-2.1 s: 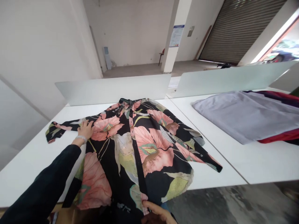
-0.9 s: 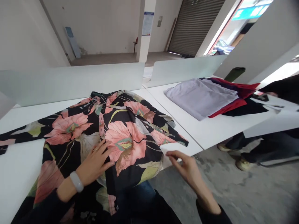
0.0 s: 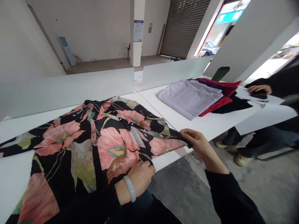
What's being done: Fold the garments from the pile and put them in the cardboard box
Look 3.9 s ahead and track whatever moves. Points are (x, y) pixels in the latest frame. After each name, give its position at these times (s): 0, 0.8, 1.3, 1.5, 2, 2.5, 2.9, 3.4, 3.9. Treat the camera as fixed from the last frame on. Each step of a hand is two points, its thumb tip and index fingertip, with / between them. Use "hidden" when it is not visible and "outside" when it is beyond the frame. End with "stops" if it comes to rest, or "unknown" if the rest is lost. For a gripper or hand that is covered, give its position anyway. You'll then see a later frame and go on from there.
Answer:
black floral shirt: (96, 149) (98, 152) (99, 149) (99, 147) (101, 149) (102, 152) (102, 151) (100, 147) (99, 145)
left hand: (149, 175)/(153, 176) (98, 110)/(95, 109) unknown
right hand: (181, 132)/(180, 134) (174, 150)/(171, 146) (173, 144)/(170, 144) (174, 141)/(170, 141) (116, 106)/(116, 107) (108, 109)/(107, 108) (107, 108)/(109, 107) (115, 106)/(113, 108) (162, 143)/(160, 143)

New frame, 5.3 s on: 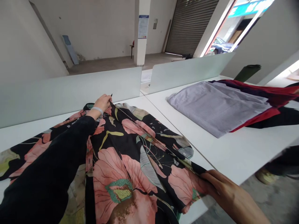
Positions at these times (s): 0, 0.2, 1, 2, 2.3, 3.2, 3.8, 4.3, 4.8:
black floral shirt: (94, 169) (93, 172) (96, 174) (111, 167) (102, 173) (95, 184) (93, 195) (94, 194) (95, 193)
left hand: (109, 103)/(112, 102) (106, 101)/(109, 100) (109, 101)/(108, 97) unknown
right hand: (203, 179)/(200, 179) (219, 179)/(212, 172) (210, 162)/(204, 160) (101, 114)/(102, 113) (98, 116)/(100, 115) outside outside outside outside

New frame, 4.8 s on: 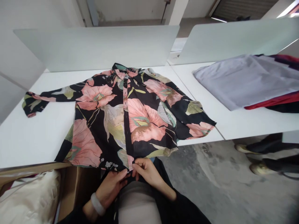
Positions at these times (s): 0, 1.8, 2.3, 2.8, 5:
right hand: (130, 164)/(134, 172) (120, 83)/(119, 78) (201, 110)/(197, 108) (206, 115)/(204, 112) (188, 130)/(180, 129)

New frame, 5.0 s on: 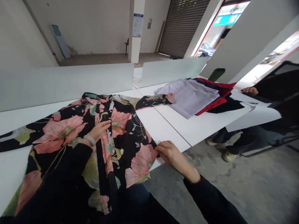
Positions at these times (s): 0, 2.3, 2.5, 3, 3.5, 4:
black floral shirt: (98, 142) (100, 142) (100, 142) (100, 147) (100, 147) (98, 150)
right hand: (162, 150)/(156, 150) (133, 169)/(125, 162) (125, 208)/(121, 203) (127, 219)/(126, 216) (119, 211)/(120, 209) outside

